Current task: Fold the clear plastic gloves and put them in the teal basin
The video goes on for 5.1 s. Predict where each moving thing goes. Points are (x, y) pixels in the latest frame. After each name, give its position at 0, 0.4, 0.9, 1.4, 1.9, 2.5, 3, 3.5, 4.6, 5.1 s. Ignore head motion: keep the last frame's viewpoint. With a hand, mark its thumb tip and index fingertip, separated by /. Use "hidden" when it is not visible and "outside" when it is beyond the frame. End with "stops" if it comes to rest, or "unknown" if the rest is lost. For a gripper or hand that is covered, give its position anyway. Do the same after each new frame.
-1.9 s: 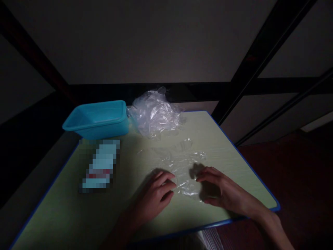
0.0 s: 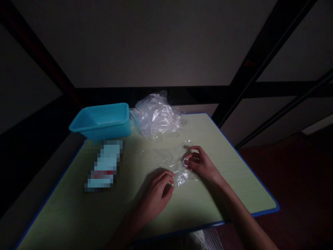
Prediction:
clear plastic glove: (172, 165) (171, 167) (173, 167) (174, 167) (172, 166) (171, 167) (169, 169) (171, 173) (172, 177) (174, 178)
left hand: (169, 187)/(175, 188) (163, 190)/(175, 189) (166, 191)/(176, 194) (165, 195)/(177, 194) (167, 196)/(178, 194) (162, 197)/(172, 196) (140, 179)/(150, 171) (149, 200)/(160, 194) (156, 182)/(164, 179) (156, 192)/(163, 186)
right hand: (185, 160)/(189, 151) (191, 162)/(189, 152) (185, 206)/(175, 184) (185, 207)/(175, 184) (181, 189)/(176, 169) (184, 190)/(177, 169) (192, 189)/(185, 178) (194, 177)/(190, 167) (176, 183)/(171, 168) (186, 181)/(180, 168)

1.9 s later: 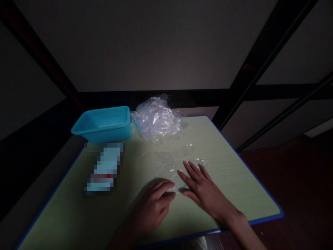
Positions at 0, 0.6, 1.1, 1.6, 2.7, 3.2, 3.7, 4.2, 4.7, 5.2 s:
clear plastic glove: (173, 169) (171, 170) (169, 172) (171, 176) (172, 180) stops
left hand: (167, 200)/(178, 198) (162, 201)/(172, 200) (140, 182)/(150, 174) (148, 204)/(160, 197) (156, 185)/(164, 182) (156, 195)/(163, 189) (148, 173)/(152, 163) (147, 171)/(149, 162) (146, 167)/(149, 157) (165, 162)/(171, 152)
right hand: (181, 193)/(177, 173) (184, 194)/(178, 172) (192, 193)/(186, 181) (195, 181)/(190, 170) (176, 186)/(171, 172) (186, 185)/(180, 171) (175, 202)/(166, 179) (175, 201)/(167, 179) (174, 201)/(166, 179) (168, 209)/(162, 180)

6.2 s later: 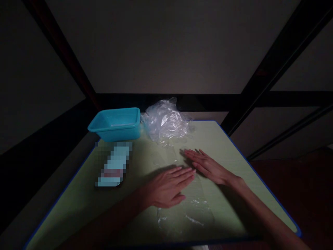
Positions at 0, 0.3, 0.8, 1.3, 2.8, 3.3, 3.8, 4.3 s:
left hand: (185, 197)/(194, 177) (189, 202)/(195, 180) (190, 203)/(195, 180) (192, 206)/(199, 180) (159, 218)/(170, 195) outside/(168, 206) (164, 210)/(173, 208) (163, 211)/(168, 209)
right hand: (192, 164)/(182, 153) (187, 162)/(179, 152) (187, 155)/(180, 147) (192, 161)/(184, 149) (215, 228)/(210, 222) (214, 216)/(216, 222) (208, 231)/(201, 203) (200, 209)/(184, 184)

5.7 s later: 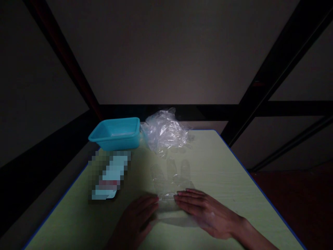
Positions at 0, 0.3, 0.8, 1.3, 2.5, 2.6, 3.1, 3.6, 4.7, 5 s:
clear plastic glove: (173, 193) (172, 193) (171, 192) (171, 185) (174, 179) stops
left hand: (153, 214)/(159, 206) (154, 212)/(161, 210) (156, 209)/(163, 211) (155, 196)/(156, 203) (159, 185)/(155, 191) (159, 185)/(155, 191) (158, 192)/(154, 174) (162, 194)/(156, 172) (171, 209)/(177, 187) (173, 214)/(176, 185)
right hand: (191, 220)/(174, 204) (192, 220)/(175, 205) (193, 215)/(175, 204) (184, 188)/(180, 199) (193, 186)/(194, 180) (194, 187)/(193, 179) (196, 190)/(191, 177) (197, 190)/(192, 179) (182, 205)/(176, 183) (180, 212)/(179, 182)

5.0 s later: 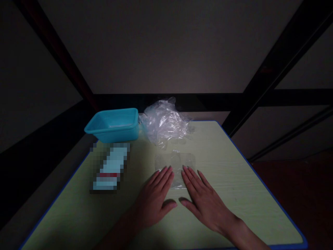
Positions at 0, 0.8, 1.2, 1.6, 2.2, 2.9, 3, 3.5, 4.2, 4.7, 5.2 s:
clear plastic glove: (175, 170) (176, 171) (176, 171) (176, 169) (186, 176) (176, 187) (175, 188) (175, 188) (175, 187) (177, 188) (171, 182)
left hand: (174, 202)/(176, 175) (156, 195)/(160, 169) (164, 194)/(172, 186) (167, 188)/(170, 186) (160, 178)/(163, 182) (156, 163)/(155, 168) (155, 164)/(156, 164) (172, 186)/(175, 167) (166, 182)/(168, 163) (156, 229)/(171, 207) (145, 191)/(156, 180)
right hand: (181, 200)/(180, 173) (190, 202)/(189, 173) (198, 188)/(190, 191) (198, 181)/(193, 185) (208, 173)/(206, 176) (192, 160)/(192, 164) (193, 162)/(190, 161) (178, 183)/(173, 165) (183, 180)/(179, 161) (191, 174)/(184, 158) (198, 193)/(190, 174)

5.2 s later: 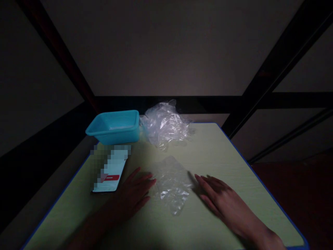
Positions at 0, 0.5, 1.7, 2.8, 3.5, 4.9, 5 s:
clear plastic glove: (172, 185) (167, 180) (170, 185) (172, 180) (173, 177) (171, 168) (172, 168)
left hand: (147, 194)/(158, 182) (151, 184)/(160, 174) (157, 178)/(164, 178) (160, 193)/(168, 188) (158, 190)/(165, 186) (157, 171)/(154, 161) (156, 171)/(153, 159)
right hand: (200, 195)/(192, 177) (188, 201)/(178, 183) (198, 209)/(184, 206) (191, 202)/(186, 202) (192, 190)/(182, 185) (187, 165)/(187, 157) (187, 164)/(187, 157)

